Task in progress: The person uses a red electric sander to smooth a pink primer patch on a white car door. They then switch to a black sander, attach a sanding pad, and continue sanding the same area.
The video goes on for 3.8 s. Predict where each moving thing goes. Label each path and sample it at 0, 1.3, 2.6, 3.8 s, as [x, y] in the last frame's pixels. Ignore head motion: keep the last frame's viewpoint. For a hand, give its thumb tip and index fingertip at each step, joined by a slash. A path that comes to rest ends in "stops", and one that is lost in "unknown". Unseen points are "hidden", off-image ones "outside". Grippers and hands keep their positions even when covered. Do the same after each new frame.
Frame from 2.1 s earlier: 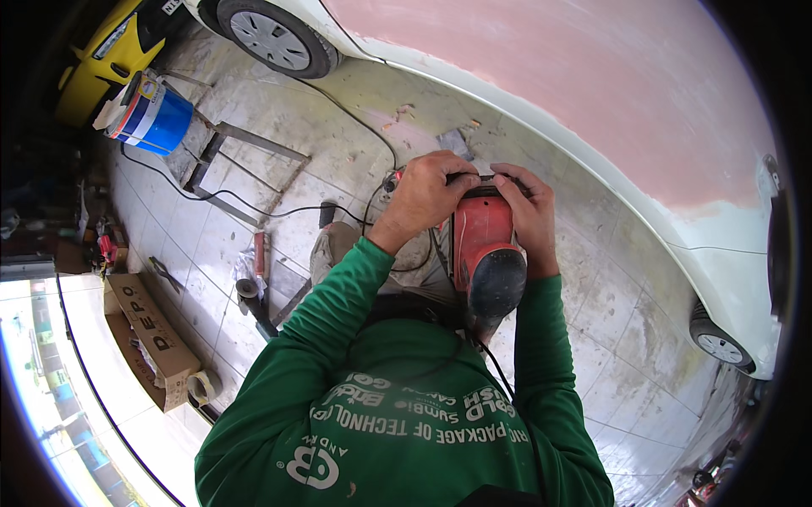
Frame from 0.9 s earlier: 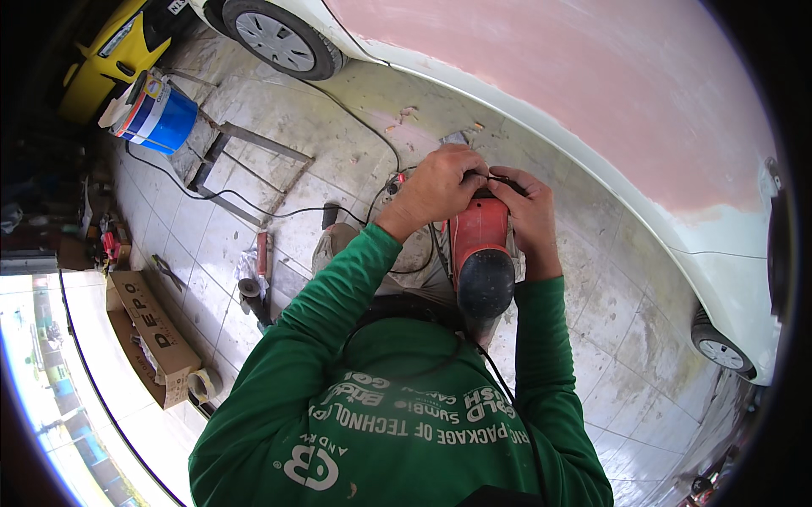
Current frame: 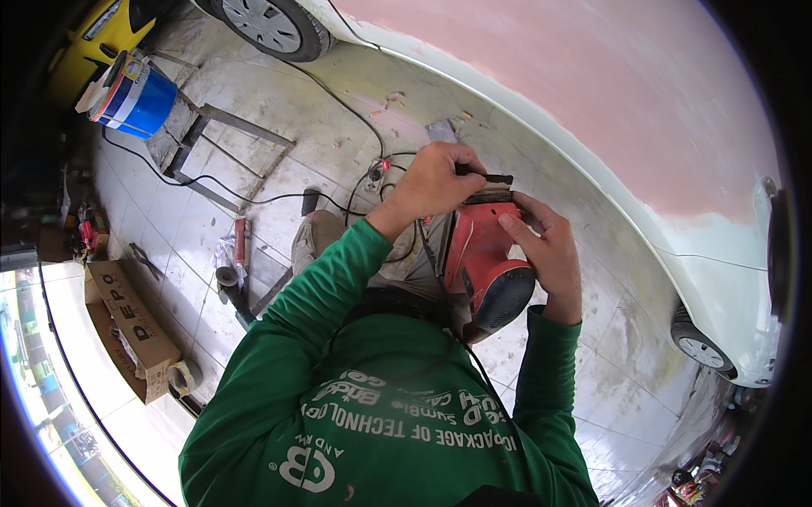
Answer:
black sandpaper sheet: [488, 177] [491, 185] [435, 232] [462, 242]
left hand: [480, 182]/[480, 176] [483, 184]/[485, 177] [437, 197]/[463, 195] [474, 206]/[475, 187]
right hand: [504, 219]/[511, 198] [509, 235]/[514, 178] [490, 252]/[484, 186] [503, 186]/[499, 179]

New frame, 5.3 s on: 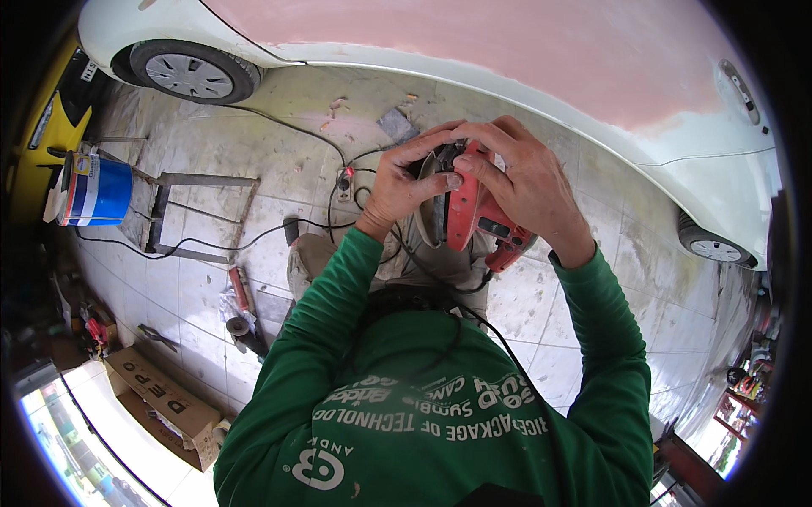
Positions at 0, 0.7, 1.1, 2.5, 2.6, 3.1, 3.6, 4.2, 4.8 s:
red electric sander: [476, 209] [465, 219] [467, 219] [477, 214] [476, 208] [469, 167] [477, 157] [468, 168] [460, 163]
black sandpaper sheet: [434, 196] [433, 199] [433, 203] [444, 203] [441, 205] [431, 170] [433, 163] [402, 180] [424, 172]
left hand: [456, 189]/[460, 134] [439, 172]/[451, 142] [443, 187]/[455, 148] [463, 232]/[459, 168] [462, 231]/[453, 165] [462, 190]/[454, 121] [455, 191]/[444, 122] [425, 226]/[403, 155] [441, 224]/[435, 160]
right hand: [465, 163]/[464, 138] [474, 165]/[471, 157] [485, 163]/[483, 155] [458, 218]/[478, 165] [468, 224]/[473, 170] [457, 124]/[455, 120] [443, 125]/[454, 120] [448, 148]/[455, 128] [454, 141]/[441, 139]

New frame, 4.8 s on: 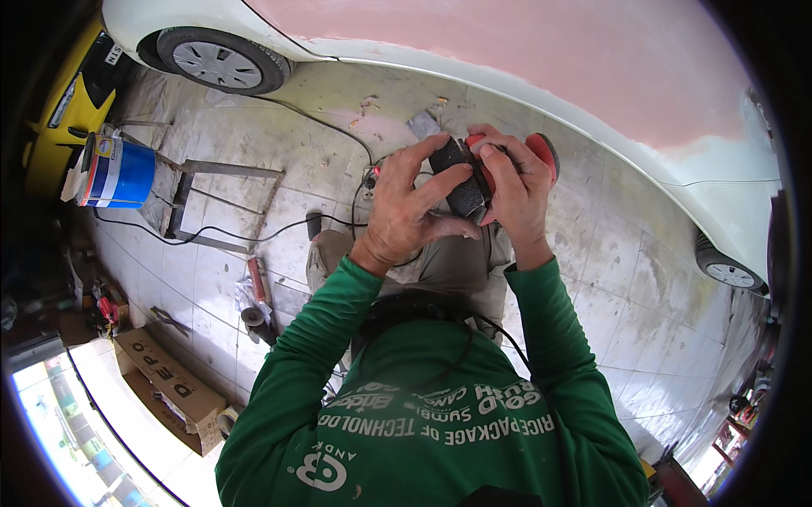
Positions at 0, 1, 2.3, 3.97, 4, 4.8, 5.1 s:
red electric sander: [492, 171] [511, 187] [509, 195] [501, 194] [501, 194] [509, 188] [502, 174]
black sandpaper sheet: [457, 177] [483, 201] [484, 207] [478, 198] [477, 195] [482, 198] [471, 190]
left hand: [469, 231]/[469, 166] [458, 199]/[485, 187] [459, 201]/[486, 194] [480, 211]/[463, 163] [480, 210]/[464, 162] [482, 217]/[482, 169] [490, 238]/[447, 152]
right hand: [488, 148]/[475, 145] [490, 165]/[477, 159] [489, 160]/[476, 156] [493, 174]/[482, 166] [493, 173]/[482, 166] [479, 149]/[468, 145] [478, 149]/[476, 117]

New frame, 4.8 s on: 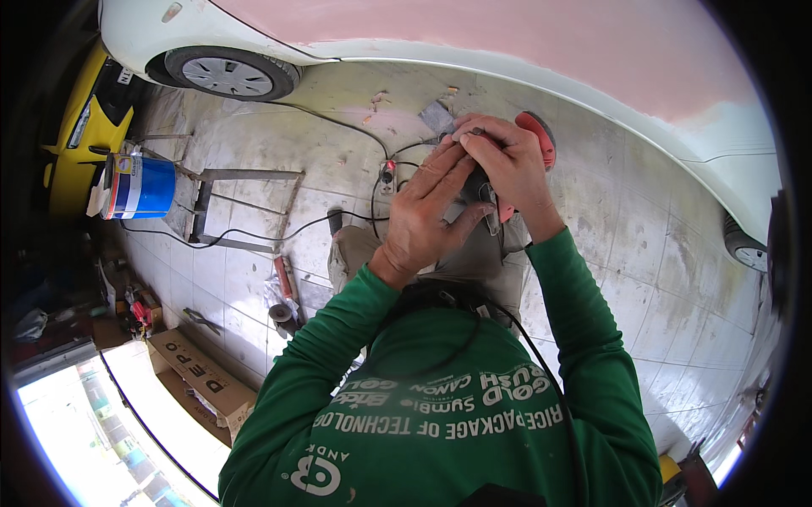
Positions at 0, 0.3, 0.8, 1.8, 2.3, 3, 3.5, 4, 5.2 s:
red electric sander: [505, 171] [497, 158] [496, 139] [344, 127] [439, 131] [473, 142] [482, 134] [490, 132] [497, 128]
black sandpaper sheet: [477, 184] [467, 177] [437, 130] [403, 81] [487, 92] [519, 118] [515, 116] [524, 119] [532, 114]
left hand: [481, 204]/[473, 154] [492, 225]/[439, 141] [458, 154]/[449, 110] [318, 159]/[279, 125] [435, 177]/[387, 123] [449, 183]/[426, 121] [478, 118]/[473, 83] [500, 140]/[506, 87] [510, 139]/[525, 80]
right hand: [469, 135]/[458, 132] [467, 135]/[465, 102] [573, 164]/outside [399, 166]/[412, 68] [447, 169]/[466, 63] [478, 142]/[513, 85] [479, 140]/[511, 84] [483, 143]/[513, 85] [495, 130]/[520, 84]

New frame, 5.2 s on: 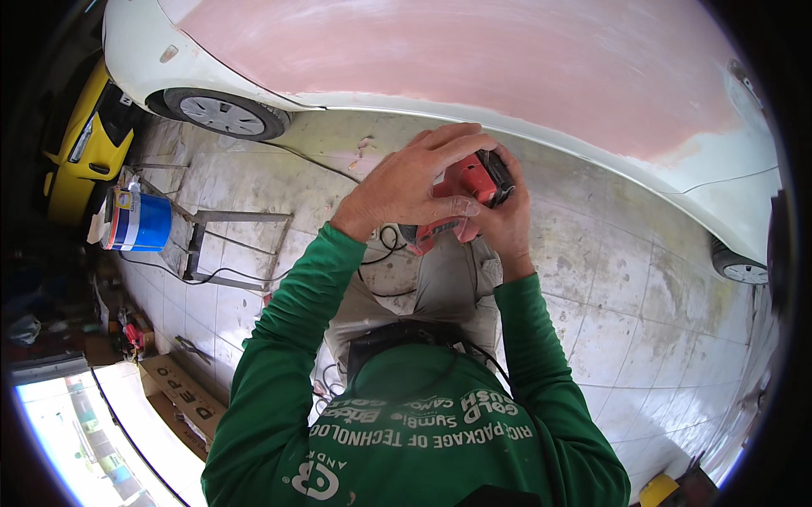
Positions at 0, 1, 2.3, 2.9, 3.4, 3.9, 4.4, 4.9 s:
red electric sander: [463, 190] [457, 197] [460, 213] [491, 207] [522, 244] [550, 271] [578, 308] [607, 295]
black sandpaper sheet: [497, 175] [496, 176] [494, 170] [543, 179] [510, 206] [541, 229] [584, 266] [602, 251]
left hand: [473, 202]/[490, 143] [469, 187]/[483, 151] [481, 181]/[488, 146] [465, 248]/[459, 215] [502, 300]/[492, 245] [511, 333]/[530, 287] [498, 368]/[541, 328] [421, 223]/[426, 203]
right hand: [463, 190]/[489, 142] [465, 191]/[481, 142] [475, 185]/[487, 141] [524, 198]/[541, 155] [552, 269]/[553, 244] [567, 292]/[552, 265] [575, 342]/[563, 314] [606, 327]/[610, 306]

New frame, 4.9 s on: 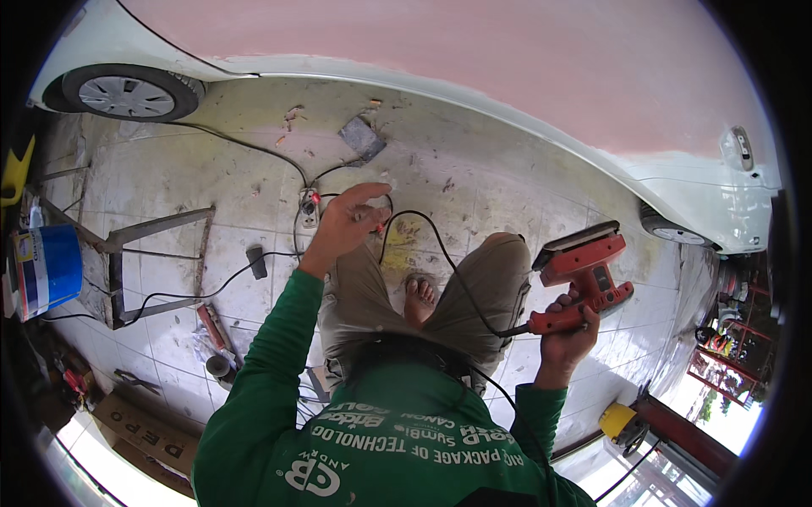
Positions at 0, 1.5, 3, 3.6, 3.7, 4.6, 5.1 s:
red electric sander: [584, 276] [522, 253] [468, 227] [282, 188] [219, 187] [417, 505] hidden
black sandpaper sheet: [577, 237] [491, 224] [426, 212] [308, 99] [241, 54] [487, 435] hidden
left hand: [387, 214]/[389, 190] [301, 206]/[299, 205] [300, 206]/[299, 205] [372, 260]/[276, 214] [300, 279]/[224, 210] outside/[401, 504] unknown
right hand: [587, 307]/[585, 284] [545, 281]/[530, 268] [489, 272]/[475, 250] [336, 262]/[331, 152] [314, 275]/[262, 145] [677, 407]/[679, 372] unknown

